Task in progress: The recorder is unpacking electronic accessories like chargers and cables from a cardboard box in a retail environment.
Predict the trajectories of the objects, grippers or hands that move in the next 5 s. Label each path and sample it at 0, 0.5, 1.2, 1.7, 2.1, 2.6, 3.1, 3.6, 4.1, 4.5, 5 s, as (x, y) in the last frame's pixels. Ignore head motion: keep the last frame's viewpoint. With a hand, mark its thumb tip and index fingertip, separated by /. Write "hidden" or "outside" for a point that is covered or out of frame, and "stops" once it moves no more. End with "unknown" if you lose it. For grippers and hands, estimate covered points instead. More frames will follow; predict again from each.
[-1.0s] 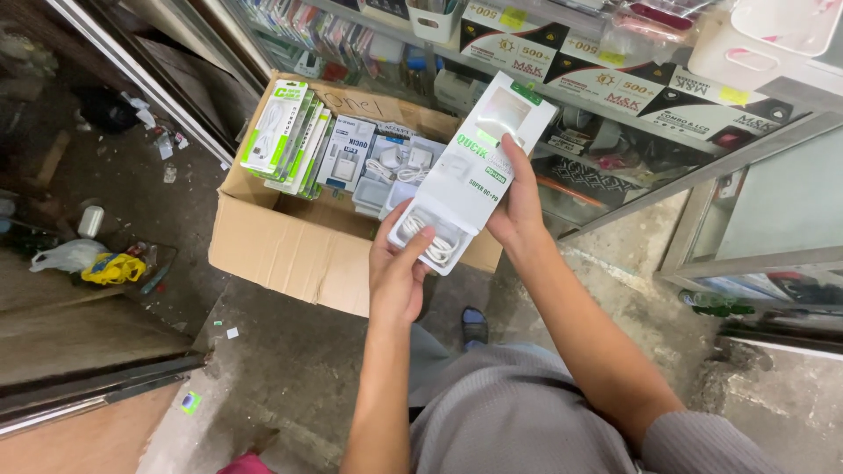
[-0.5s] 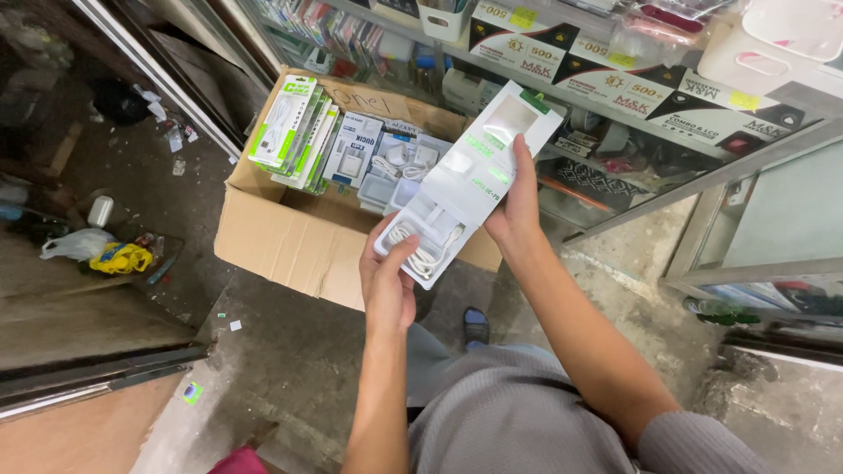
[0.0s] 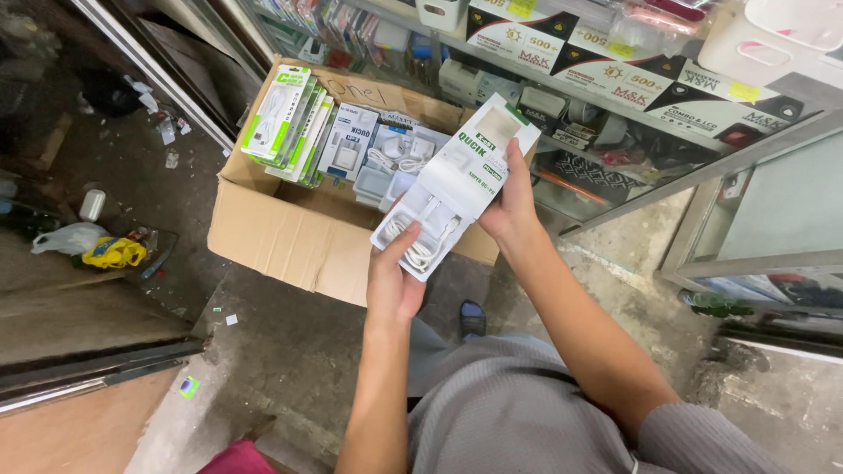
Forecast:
white and green charger box: (477, 158) (480, 123) (450, 125) (449, 120) (447, 126) (458, 120) (477, 102) (451, 152) (451, 144) (457, 161) (490, 152)
white plastic insert tray: (419, 229) (429, 211) (453, 234) (451, 229) (451, 222) (439, 210) (435, 223) (402, 185) (418, 172) (429, 178) (458, 183)
coiled white cable: (411, 244) (422, 230) (453, 252) (451, 247) (450, 239) (448, 242) (428, 268) (417, 236) (442, 225) (439, 238) (460, 226)
white charger plug: hidden hidden hidden hidden hidden hidden (429, 193) (386, 157) (405, 147) (409, 167) (382, 164)
left hand: (416, 227)/(411, 192) (420, 210)/(396, 195) (414, 194)/(423, 205) (408, 183)/(412, 196) (434, 194)/(422, 172) (461, 207)/(415, 177) (442, 232)/(405, 202) (416, 197)/(369, 178) (437, 190)/(383, 169) (434, 180)/(390, 163) (396, 177)/(370, 158)
right hand: (514, 140)/(479, 138) (485, 153)/(460, 145) (467, 161)/(455, 158) (466, 157)/(453, 149) (462, 154)/(440, 155) (476, 146)/(457, 144) (486, 136)/(475, 128) (463, 196)/(466, 175) (451, 203)/(449, 182) (440, 222)/(451, 188) (484, 207)/(472, 179)

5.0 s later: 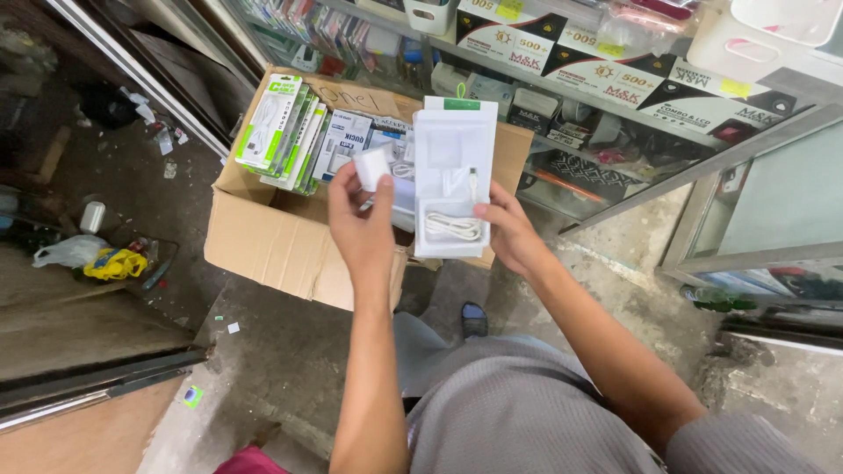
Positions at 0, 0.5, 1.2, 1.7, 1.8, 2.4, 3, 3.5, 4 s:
white and green charger box: (482, 151) (412, 169) (465, 157) (469, 151) (471, 147) (468, 147) (453, 190) (444, 137) (436, 137)
white plastic insert tray: (450, 183) (441, 181) (428, 169) (429, 165) (431, 162) (431, 173) (470, 164) (414, 173) (404, 169)
coiled white cable: (454, 226) (460, 227) (451, 211) (457, 215) (458, 212) (423, 196) (393, 193) hidden hidden
left hand: (387, 180)/(361, 162) (414, 213)/(402, 179) (433, 221)/(435, 200) (446, 224)/(443, 208) (442, 221)/(440, 204) (404, 202)/(430, 188) (384, 196)/(393, 181) (390, 186)/(407, 183) (389, 183)/(399, 179)
right hand: (477, 207)/(465, 178) (484, 193)/(446, 181) (466, 184)/(452, 179) (467, 186)/(457, 180) (469, 184)/(459, 175) (463, 189)/(455, 180) (516, 168)/(478, 169) (452, 177)/(436, 167) (434, 169)/(428, 160)

